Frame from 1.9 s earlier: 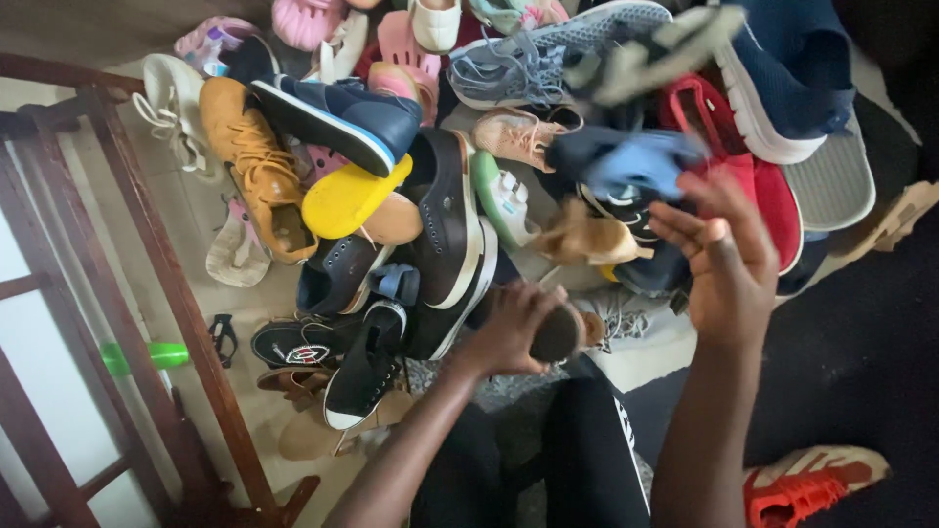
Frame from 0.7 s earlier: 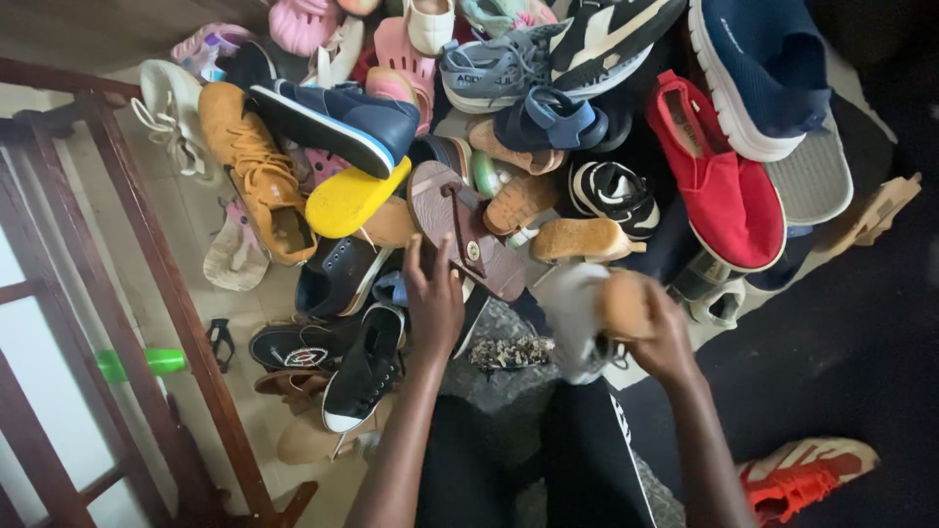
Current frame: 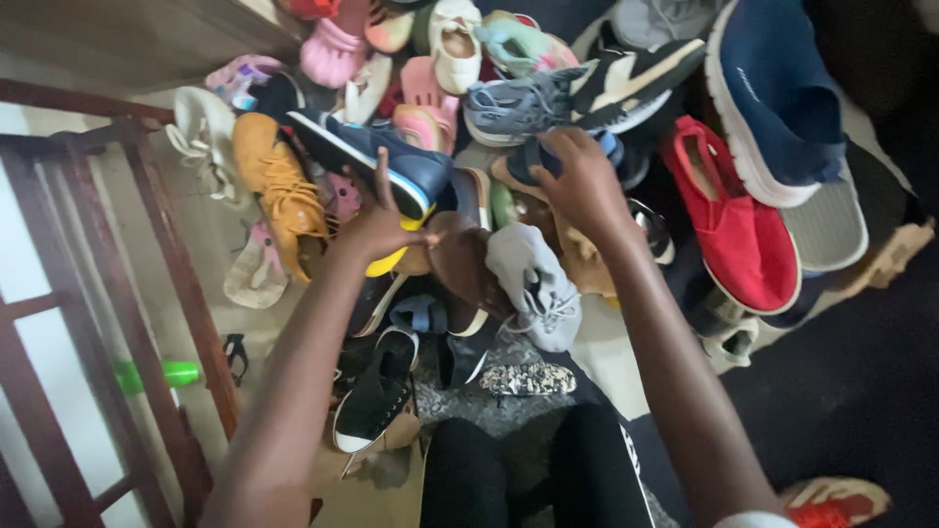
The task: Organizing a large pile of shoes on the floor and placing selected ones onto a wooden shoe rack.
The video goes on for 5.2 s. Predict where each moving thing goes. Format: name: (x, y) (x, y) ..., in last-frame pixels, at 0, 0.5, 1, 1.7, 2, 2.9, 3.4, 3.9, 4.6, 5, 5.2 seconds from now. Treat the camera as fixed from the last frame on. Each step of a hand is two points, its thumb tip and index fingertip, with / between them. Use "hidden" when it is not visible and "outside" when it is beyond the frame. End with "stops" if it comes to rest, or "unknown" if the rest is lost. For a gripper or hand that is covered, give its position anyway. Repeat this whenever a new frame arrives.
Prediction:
blue-grey lace-up sneaker: (536, 106) (552, 113) (722, 16) outside stops
black and white sneaker: (634, 85) (653, 97) (739, 130) (757, 113) (757, 113) hidden hidden hidden hidden hidden hidden
black slip-on shoe: hidden hidden (608, 109) (611, 144) (548, 128) (483, 117) stops
navy slip-on sneaker with thick sole: (775, 100) (775, 100) (775, 100) (775, 100) (775, 100) (717, 82) (656, 40) stops
red canvas slip-on: (737, 217) (737, 217) (737, 217) (737, 217) (737, 217) (675, 219) (644, 207) stops
shoe with pale ribbed sole: (829, 220) (829, 220) (829, 220) (829, 220) (829, 220) (690, 155) (563, 158) stops
glossy brown loafer: hidden hidden hidden hidden hidden (796, 146) (796, 146) (761, 153) (545, 355) outside outside
left hand: (439, 240)/(372, 147) (443, 232)/(393, 151) (436, 234)/(400, 156) (439, 237)/(400, 160) (438, 236)/(407, 162) (448, 241)/(407, 160) (445, 244)/(400, 166) (453, 242)/(408, 167) (531, 433)/(492, 368) outside outside
right hand: (536, 171)/(542, 135) (561, 152)/(555, 134) (697, 46)/(707, 29) (604, 173)/(635, 160) (558, 164)/(549, 160) (634, 222)/(652, 209) (664, 208)/(688, 182) (716, 200)/(752, 174) (560, 382)/(576, 355) outside/(302, 481) outside

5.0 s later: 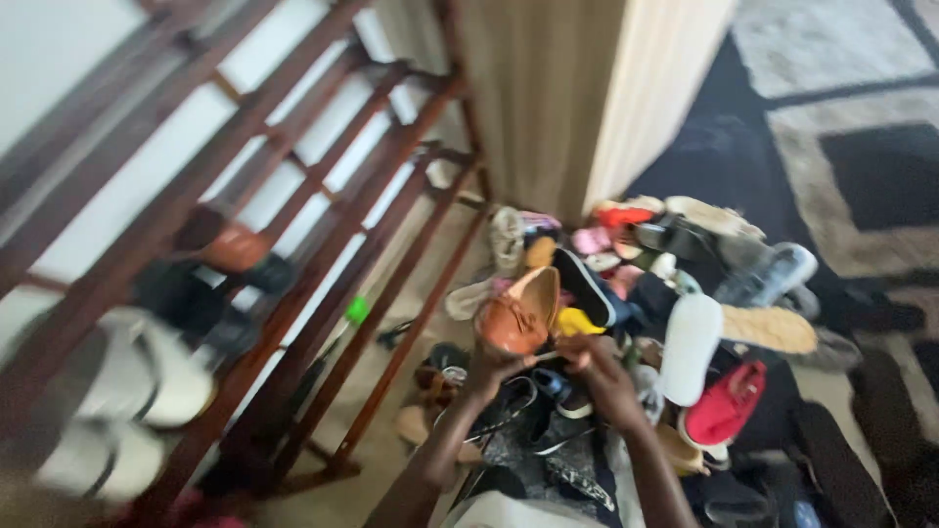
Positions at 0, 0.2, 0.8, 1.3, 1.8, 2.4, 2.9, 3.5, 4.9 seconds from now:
glossy brown loafer: (519, 312) (465, 310) (290, 327) (208, 272) (182, 271) (153, 319) stops
left hand: (531, 363)/(500, 310) (440, 346)/(429, 305) (248, 352)/(276, 322) (273, 354)/(249, 340) (265, 355)/(240, 340) (389, 364)/(359, 340) (463, 420)/(455, 402) (487, 431)/(484, 419) (571, 354)/(567, 327)
right hand: (574, 367)/(569, 340) (528, 350)/(552, 292) (382, 360)/(375, 317) (236, 304)/(223, 261) (214, 314)/(189, 261) (432, 332)/(429, 317) (600, 388)/(593, 383) (557, 374)/(584, 350) (659, 346)/(665, 337)

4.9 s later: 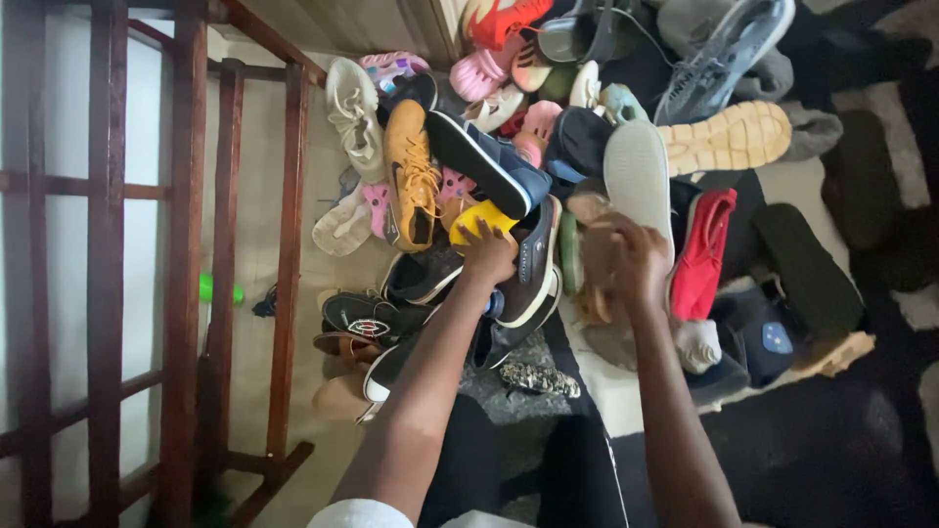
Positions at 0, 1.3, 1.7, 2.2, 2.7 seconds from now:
black flat shoes: hidden (598, 393) (480, 478) (342, 449) (347, 465)
left hand: (508, 263)/(497, 225) (612, 501)/(567, 329) outside outside/(239, 396) outside/(278, 372)
right hand: (618, 239)/(625, 222) (594, 432)/(599, 425) (520, 395)/(470, 367) (461, 390)/(455, 396) (319, 456)/(303, 426)

